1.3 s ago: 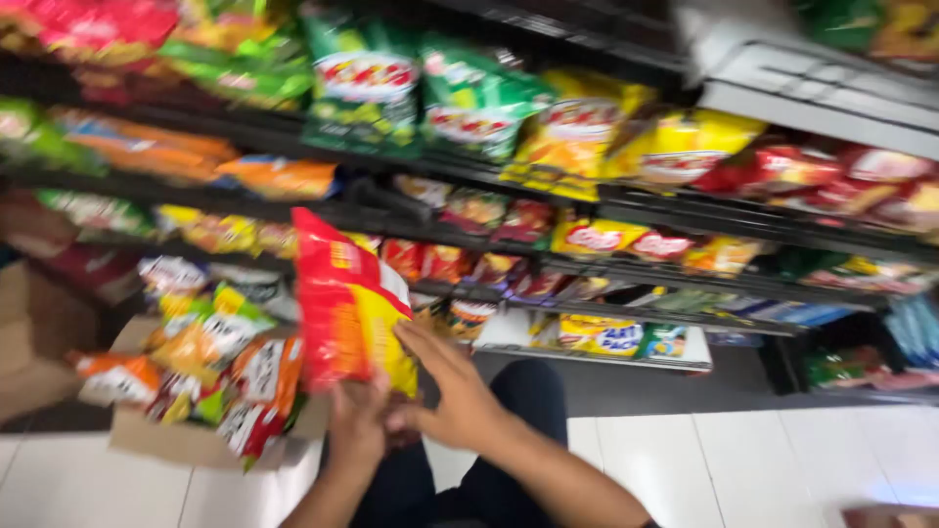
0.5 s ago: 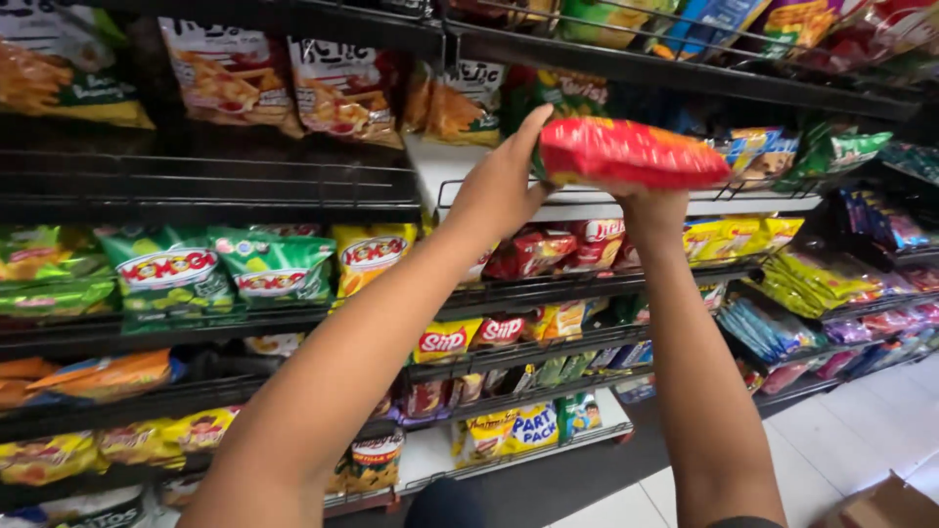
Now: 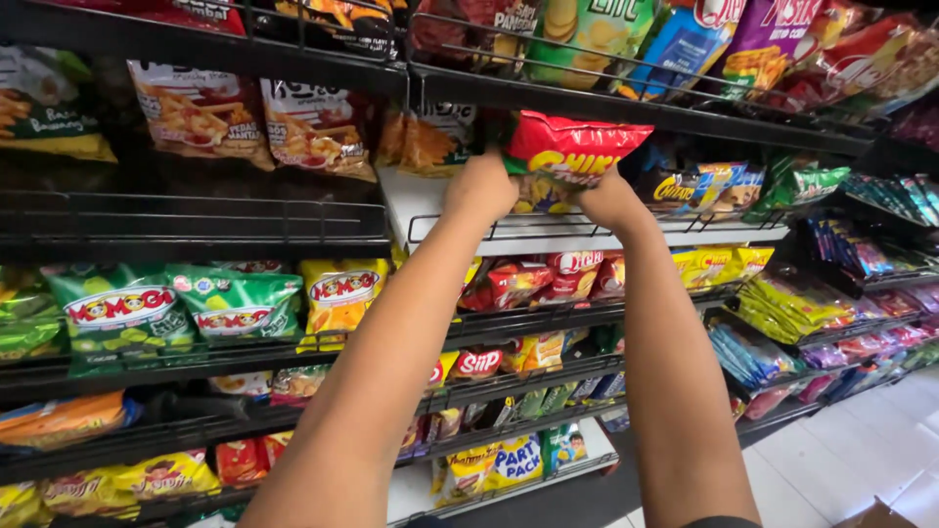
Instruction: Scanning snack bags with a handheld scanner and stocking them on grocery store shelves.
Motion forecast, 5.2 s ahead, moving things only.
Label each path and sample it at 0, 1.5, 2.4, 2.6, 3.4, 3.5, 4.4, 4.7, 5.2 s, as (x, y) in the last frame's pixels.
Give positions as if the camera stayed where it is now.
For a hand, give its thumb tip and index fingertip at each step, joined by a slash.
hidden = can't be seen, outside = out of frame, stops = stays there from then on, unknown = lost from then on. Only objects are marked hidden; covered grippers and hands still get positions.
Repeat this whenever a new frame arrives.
red, green and yellow Chiki Twist snack bag: (565, 161) (537, 144) hidden hidden hidden hidden hidden hidden hidden
green Tic Tic snack bag (Extra 25%): outside outside outside outside outside outside (178, 518) (338, 469) (369, 498)
maroon plaid cloth: outside outside outside outside outside outside outside (394, 472) (414, 488)
left hand: (522, 177)/(497, 156) (526, 186)/(505, 174) (350, 491)/(349, 455) outside outside outside outside (340, 515)/(334, 507) (347, 508)/(357, 505)
right hand: (561, 196)/(574, 155) (524, 151)/(585, 113) (367, 423)/(374, 367) outside outside outside outside (417, 491)/(404, 476) outside/(399, 516)

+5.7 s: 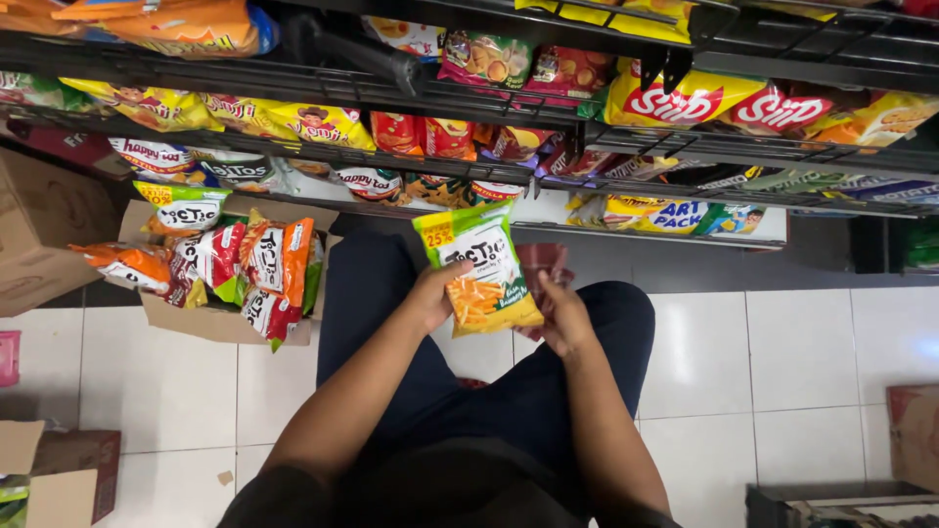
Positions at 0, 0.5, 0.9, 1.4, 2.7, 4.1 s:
green Tic Tic snack bag (Extra 25%): (478, 268) (495, 291) (485, 278) (434, 248) (463, 318) (432, 245)
maroon plaid cloth: (541, 276) (507, 262) (490, 279) (549, 295) (455, 271) (327, 318)
left hand: (471, 267)/(480, 258) (508, 289)/(498, 252) (462, 255)/(488, 248) (381, 222)/(421, 213) (442, 260)/(490, 265) (416, 231)/(406, 205)
right hand: (544, 274)/(536, 283) (494, 284)/(511, 239) (482, 317)/(471, 266) (562, 293)/(553, 271) (459, 302)/(454, 255) (457, 261)/(457, 242)

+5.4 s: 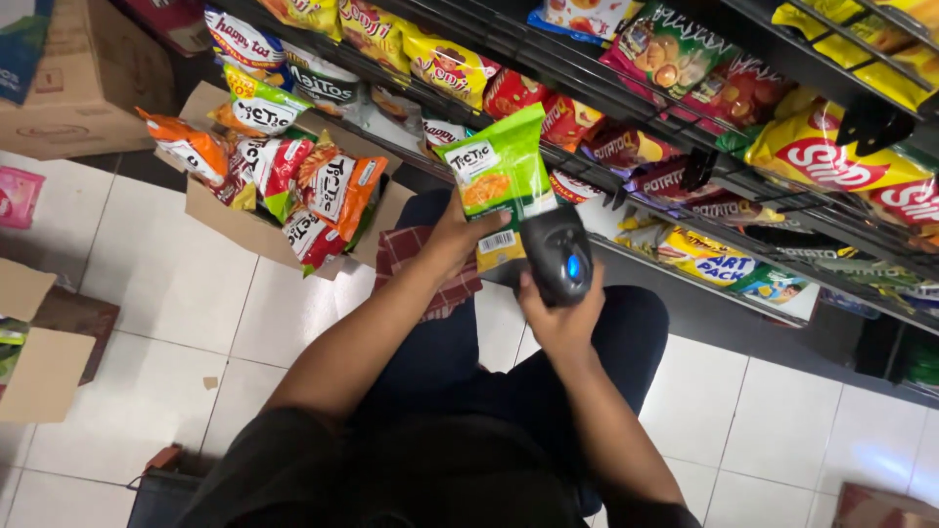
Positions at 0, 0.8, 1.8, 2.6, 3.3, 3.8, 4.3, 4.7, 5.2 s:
green Tic Tic snack bag (Extra 25%): (502, 186) (497, 176) (531, 220) (535, 217) (538, 217) (521, 210) (634, 248) (645, 266) outside
black handheld barcode scanner: (558, 255) (546, 286) (603, 236) (559, 148) outside (523, 17) stops
left hand: (505, 218)/(490, 175) (499, 199)/(476, 162) (523, 208)/(523, 194) (520, 210)/(524, 189) (522, 209)/(529, 195) (512, 214)/(511, 193) (595, 281)/(598, 232) (653, 230)/(648, 194) outside
right hand: (524, 275)/(563, 248) (543, 317)/(557, 304) (601, 260)/(576, 247) (585, 188)/(603, 139) (536, 26)/outside (515, 248)/(557, 203) (646, 258)/(697, 246) (669, 275)/(692, 244) outside

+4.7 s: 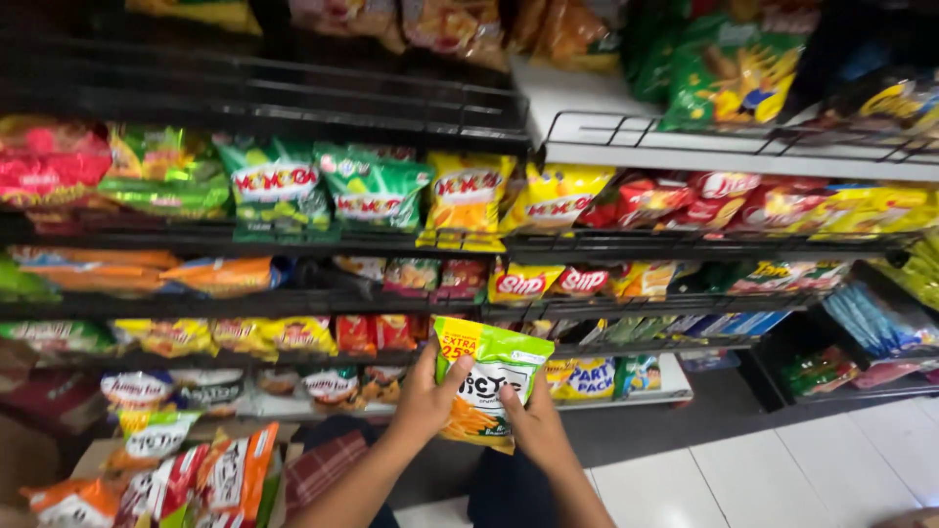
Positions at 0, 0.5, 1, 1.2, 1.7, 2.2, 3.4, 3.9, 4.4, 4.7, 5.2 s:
green Tic Tic snack bag (Extra 25%): (487, 384) (655, 227) (643, 54) (638, 45) (623, 58) (612, 52) hidden hidden hidden hidden hidden
green Tic Tic snack bag (Extra 10%): (151, 439) (151, 439) (151, 439) (151, 439) (151, 439) (151, 439) (151, 439) (151, 439) (158, 417) (171, 411) (168, 407)
left hand: (467, 358)/(461, 338) (575, 237)/(590, 164) (599, 77)/(572, 45) (601, 57)/(566, 22) (595, 44)/(576, 33) (576, 38)/(584, 2) (358, 417)/(349, 404) (257, 514)/(236, 511) (200, 416)/(186, 408) (203, 420)/(189, 406) (199, 406)/(196, 395)
right hand: (507, 383)/(516, 354) (644, 219)/(683, 181) (641, 88)/(650, 52) (636, 70)/(657, 40) (643, 52)/(666, 58) (628, 55)/(644, 51) (399, 421)/(398, 390) (362, 481)/(347, 441) (357, 475)/(347, 438) stops

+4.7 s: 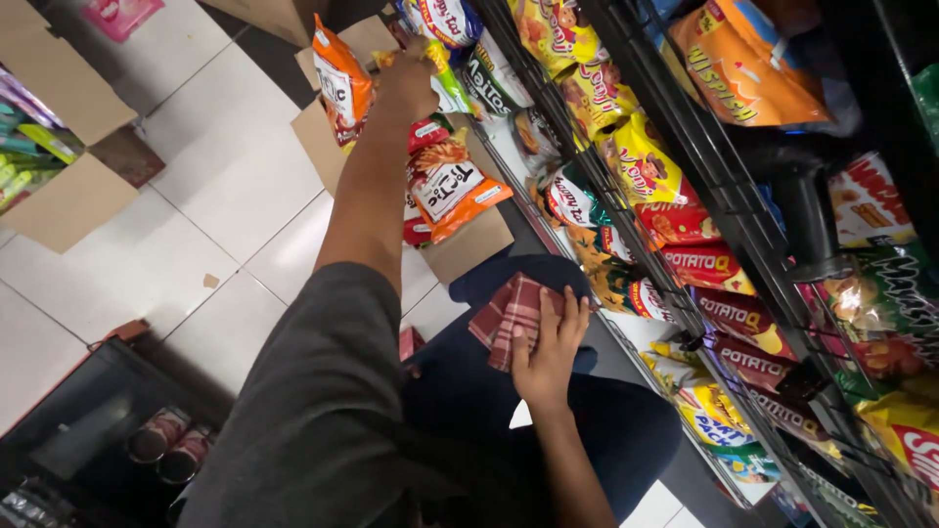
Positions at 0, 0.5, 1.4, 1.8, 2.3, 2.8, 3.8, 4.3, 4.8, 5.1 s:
green Tic Tic snack bag (Extra 10%): (433, 78) (446, 82) (590, 337) (567, 304) (550, 304) (462, 208) (471, 227) (489, 238) (621, 349) (594, 391)
maroon plaid cloth: (516, 320) (516, 320) (516, 320) (516, 320) (516, 320) (509, 333) (505, 333) (524, 336) (675, 407) (639, 370)
left hand: (428, 98)/(428, 70) (443, 89)/(450, 76) (576, 360)/(590, 294) (560, 303)/(562, 262) (547, 270)/(546, 237) (412, 169)/(447, 150) (432, 176)/(455, 167) (451, 186)/(476, 179) (597, 312)/(609, 306) (607, 361)/(613, 363)
right hand: (518, 330)/(543, 292) (515, 330)/(543, 293) (580, 341)/(618, 307) (560, 342)/(596, 299) (535, 350)/(543, 320) (475, 383)/(536, 332) (501, 331)/(523, 333) (502, 374)/(514, 340) (698, 431)/(707, 413) (633, 391)/(671, 371)

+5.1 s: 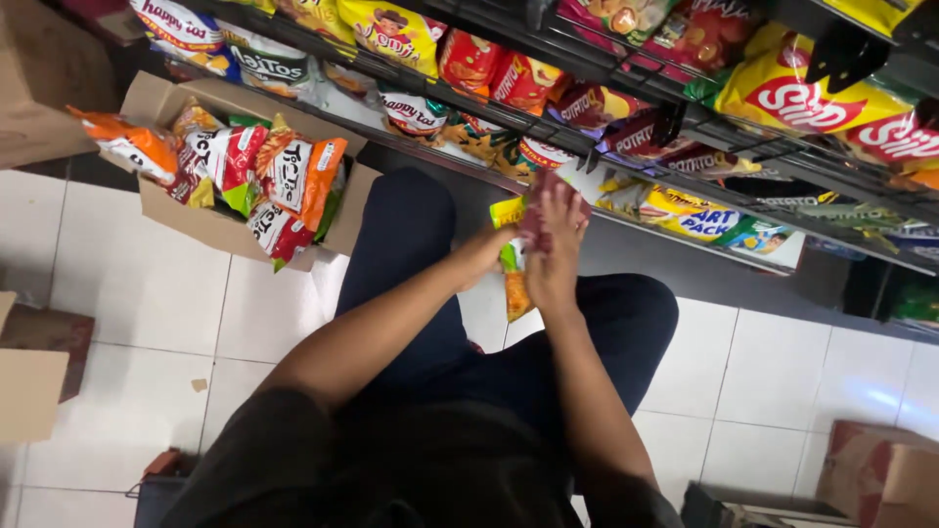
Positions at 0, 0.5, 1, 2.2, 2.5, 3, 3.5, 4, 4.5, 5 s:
green Tic Tic snack bag (Extra 10%): (515, 257) (503, 200) (517, 200) (523, 245) (585, 306) (589, 282) (518, 170) (516, 180) (518, 251) (549, 237)
maroon plaid cloth: (552, 214) (516, 246) (570, 264) (626, 263) (738, 276) (617, 296) (637, 300) (402, 245) stops
left hand: (516, 224)/(531, 224) (463, 176)/(499, 183) (460, 177)/(494, 168) (525, 225)/(536, 228) (594, 312)/(618, 271) (592, 234)/(620, 262) (470, 128)/(496, 99) (492, 149)/(498, 134) (518, 230)/(519, 209) (531, 233)/(531, 219)
right hand: (531, 234)/(547, 194) (498, 286)/(486, 239) (603, 241)/(568, 221) (600, 279)/(617, 252) (687, 295)/(744, 268) (577, 346)/(591, 290) (644, 311)/(628, 284) (564, 273)/(526, 246) (519, 292)/(535, 260) (550, 273)/(557, 250)

